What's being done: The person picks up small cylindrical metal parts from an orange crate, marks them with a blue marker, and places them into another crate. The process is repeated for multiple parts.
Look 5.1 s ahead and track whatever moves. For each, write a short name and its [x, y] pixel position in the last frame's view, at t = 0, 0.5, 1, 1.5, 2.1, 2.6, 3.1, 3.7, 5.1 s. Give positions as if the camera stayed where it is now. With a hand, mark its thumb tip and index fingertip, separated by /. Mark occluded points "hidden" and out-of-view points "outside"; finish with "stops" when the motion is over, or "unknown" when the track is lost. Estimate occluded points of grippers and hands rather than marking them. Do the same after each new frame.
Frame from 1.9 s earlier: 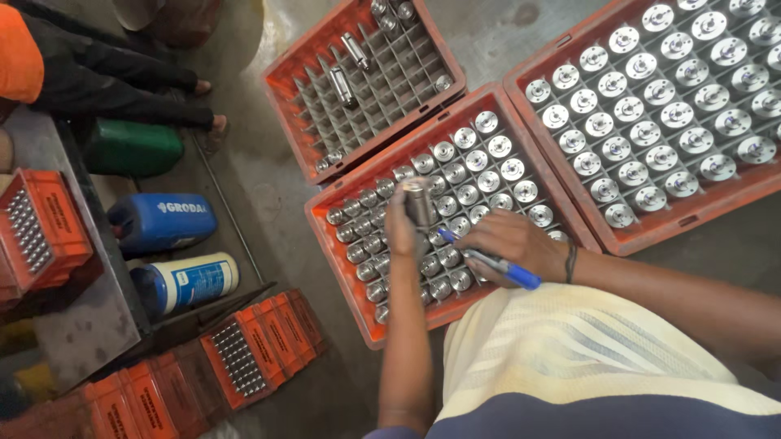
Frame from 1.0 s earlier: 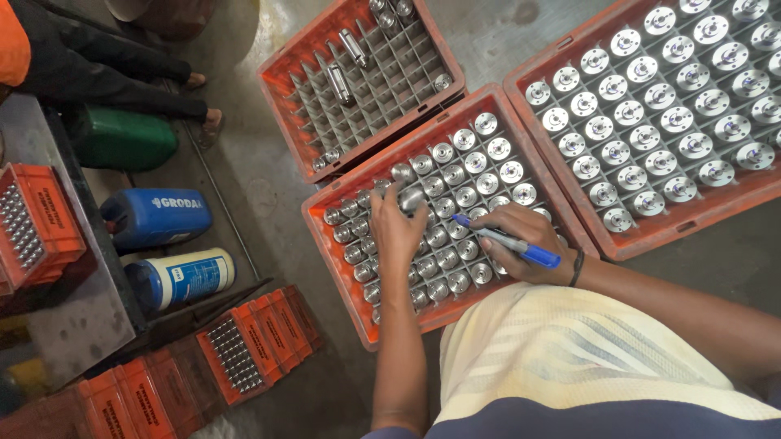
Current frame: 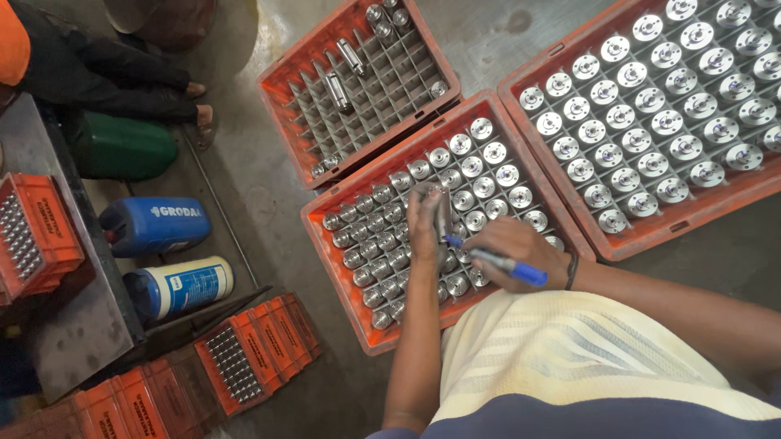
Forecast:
blue marker: [497, 260] [510, 238] [510, 255] [502, 264] [517, 240] [520, 237] [519, 235] [490, 275] [480, 262]
cylindrical metal part: [441, 213] [426, 192] hidden hidden hidden hidden hidden hidden hidden
cylindrical metal part: hidden hidden [419, 209] [443, 218] [438, 222] [439, 225] hidden hidden hidden
cylindrical metal part: hidden hidden hidden hidden hidden hidden hidden [431, 223] [428, 199]
left hand: [436, 192]/[436, 186] [439, 204]/[421, 187] [408, 213]/[416, 185] [439, 196]/[437, 190] [450, 237]/[419, 214] [449, 232]/[427, 221] [438, 232]/[412, 222] [406, 201]/[435, 193] [396, 219]/[421, 211]
right hand: [477, 260]/[469, 248] [485, 238]/[479, 224] [485, 250]/[478, 238] [480, 267]/[473, 255] [491, 240]/[486, 226] [497, 236]/[490, 223] [497, 234]/[489, 220] [471, 277]/[461, 266] [457, 263]/[448, 252]

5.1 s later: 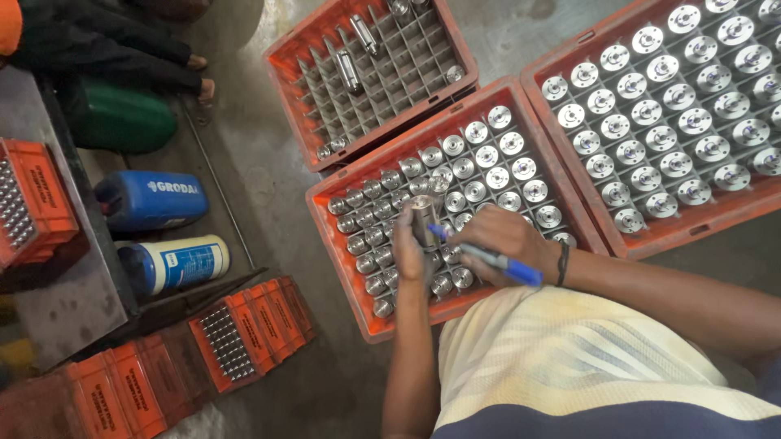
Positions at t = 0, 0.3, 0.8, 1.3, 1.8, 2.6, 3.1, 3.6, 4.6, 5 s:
blue marker: [488, 255] [493, 267] [501, 250] [505, 245] [510, 241] [517, 235] [517, 235] [484, 265] [499, 244] [502, 241]
cylindrical metal part: hidden hidden hidden hidden hidden hidden [390, 212] [417, 211] [403, 201] [396, 196]
left hand: [402, 207]/[428, 200] [419, 213]/[416, 199] [429, 228]/[406, 211] [429, 210]/[407, 199] [457, 226]/[440, 177] [422, 214]/[403, 197] [411, 211]/[383, 198] [399, 196]/[418, 188] [418, 203]/[394, 184] [408, 194]/[392, 184]
right hand: [464, 255]/[456, 243] [475, 271]/[463, 259] [477, 254]/[469, 239] [479, 248]/[472, 234] [484, 242]/[475, 228] [491, 235]/[485, 220] [495, 234]/[486, 220] [467, 264]/[455, 253] [475, 246]/[466, 231] [478, 242]/[471, 229]

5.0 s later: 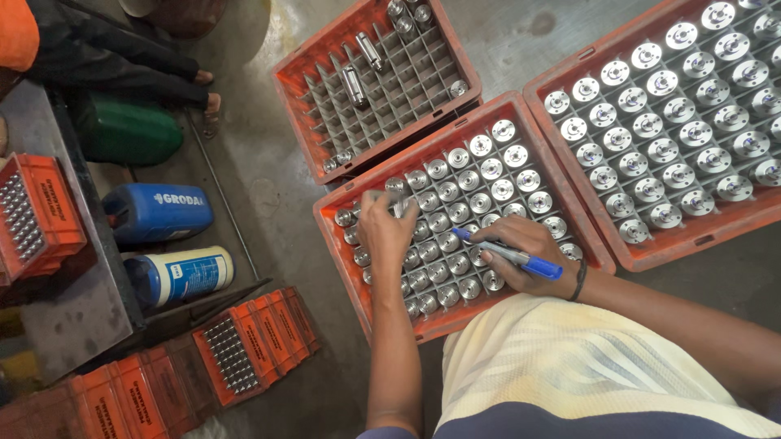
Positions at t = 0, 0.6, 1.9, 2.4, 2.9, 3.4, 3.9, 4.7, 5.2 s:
blue marker: [508, 252] [505, 263] [498, 255] [475, 283] [476, 278] [482, 259] [474, 268] [483, 263] [484, 269]
cylindrical metal part: hidden hidden hidden [419, 229] [411, 237] [380, 199] stops
cylindrical metal part: hidden hidden hidden hidden hidden [385, 221] [419, 235] [381, 227] hidden
left hand: [413, 205]/[397, 195] [357, 205]/[366, 184] [391, 208]/[366, 199] [401, 214]/[418, 206] [397, 215]/[404, 203] [401, 228]/[375, 218] [397, 221]/[407, 206] [386, 230]/[373, 219] [359, 253]/[367, 225]
right hand: [484, 253]/[477, 240] [480, 262]/[471, 248] [477, 256]/[467, 242] [457, 274]/[447, 261] [459, 283]/[447, 270] [460, 263]/[453, 249] [455, 269]/[447, 257] [461, 267]/[454, 254] [462, 271]/[454, 257]

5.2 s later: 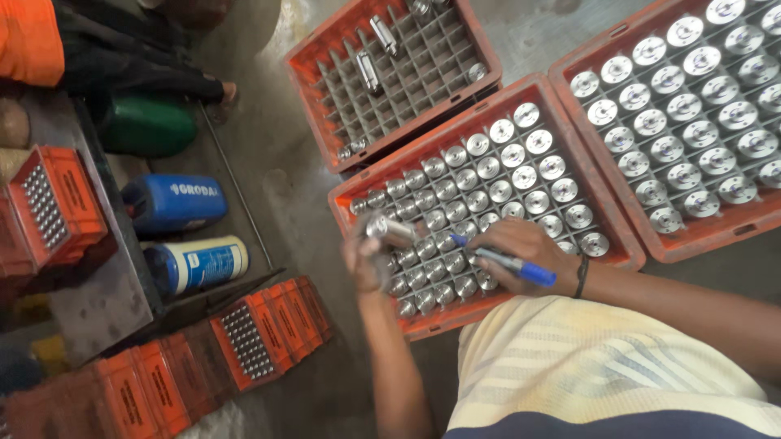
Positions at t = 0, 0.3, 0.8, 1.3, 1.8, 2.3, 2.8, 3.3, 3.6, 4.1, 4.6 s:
blue marker: [504, 260] [491, 277] [497, 273] [504, 253] [487, 260] [492, 272] [514, 256] [554, 249] [544, 244] [544, 228] [516, 229]
cylindrical metal part: [392, 230] [435, 229] [425, 236] hidden hidden hidden hidden hidden hidden hidden hidden
cylindrical metal part: hidden hidden hidden hidden [429, 235] [429, 243] [392, 242] [394, 244] hidden hidden hidden
left hand: [375, 243]/[382, 214] [411, 214]/[432, 206] [407, 219]/[420, 208] [412, 247]/[384, 235] [405, 219]/[426, 209] [416, 229]/[419, 211] [401, 251]/[372, 236] [404, 255]/[369, 240] [405, 248]/[372, 230] [404, 239]/[376, 224] [348, 256]/[375, 235]
right hand: [480, 261]/[472, 247] [472, 278]/[462, 266] [476, 277]/[465, 266] [480, 258]/[472, 242] [467, 266]/[458, 254] [471, 277]/[461, 266] [491, 261]/[480, 248] [530, 257]/[517, 244] [518, 247]/[509, 233] [519, 225]/[516, 207] [485, 227]/[479, 213]

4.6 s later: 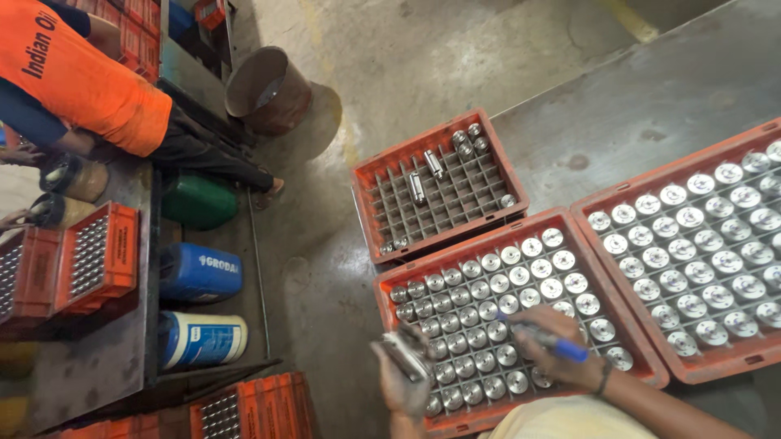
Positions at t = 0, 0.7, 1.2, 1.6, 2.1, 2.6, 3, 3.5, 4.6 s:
blue marker: [543, 337] [507, 387] [506, 369] [514, 356] [506, 342] [491, 380] [502, 377] [507, 368] [526, 355]
cylindrical metal part: [404, 356] [441, 343] [409, 332] hidden hidden hidden hidden hidden hidden
cylindrical metal part: hidden hidden hidden hidden hidden [418, 325] [440, 343] [400, 317] hidden
left hand: [375, 343]/[403, 326] [417, 322]/[433, 311] [423, 324]/[412, 316] [435, 351]/[411, 319] [416, 323]/[394, 306] [397, 309]/[414, 299] [422, 315]/[438, 309] [415, 325]/[388, 302] [405, 324]/[391, 312]
right hand: [514, 331]/[508, 317] [487, 389]/[475, 375] [485, 370]/[477, 358] [493, 357]/[485, 346] [484, 341]/[476, 331] [477, 383]/[467, 371] [485, 381]/[475, 366] [487, 370]/[477, 355] [500, 357]/[492, 343]

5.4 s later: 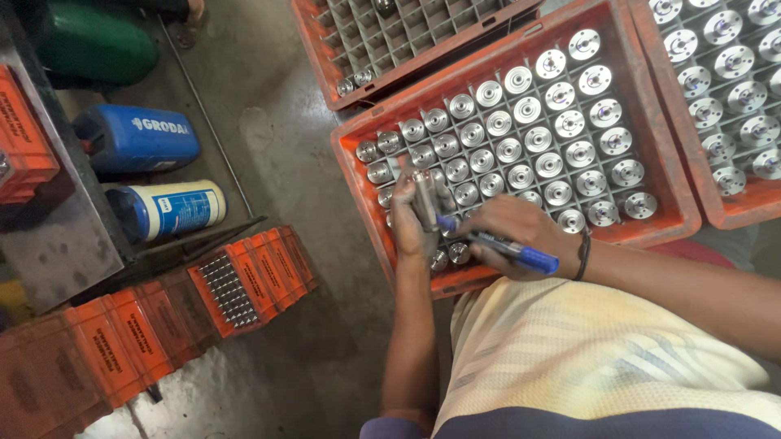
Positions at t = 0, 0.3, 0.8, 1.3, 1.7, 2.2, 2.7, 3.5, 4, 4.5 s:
blue marker: [499, 244] [508, 226] [515, 217] [500, 257] [502, 251] [511, 225] [487, 251] [502, 231] [542, 211] [718, 186]
cylindrical metal part: [426, 204] [391, 172] hidden hidden hidden hidden hidden hidden hidden hidden
cylindrical metal part: [388, 141] [388, 141] [379, 150] [429, 194] [428, 197] [385, 143] [385, 143] [385, 143] hidden hidden
cylindrical metal part: [366, 151] [366, 151] [366, 151] [366, 151] [366, 151] [366, 151] [401, 189] [362, 166] hidden hidden
cylindrical metal part: hidden hidden hidden hidden hidden hidden hidden hidden [395, 187] [523, 197]
left hand: [409, 186]/[419, 169] [402, 177]/[384, 160] [386, 154]/[365, 144] [401, 175]/[431, 168] [410, 181]/[421, 167] [380, 167]/[348, 153] [378, 167]/[401, 159] [378, 165]/[350, 152] [414, 177]/[397, 160] [548, 190]/[531, 172]
right hand: [473, 244]/[464, 231] [480, 226]/[473, 212] [487, 217]/[481, 204] [476, 250]/[467, 237] [480, 243]/[470, 231] [481, 225]/[476, 211] [464, 250]/[454, 234] [475, 234]/[466, 219] [514, 208]/[509, 191] [684, 175]/[672, 158]

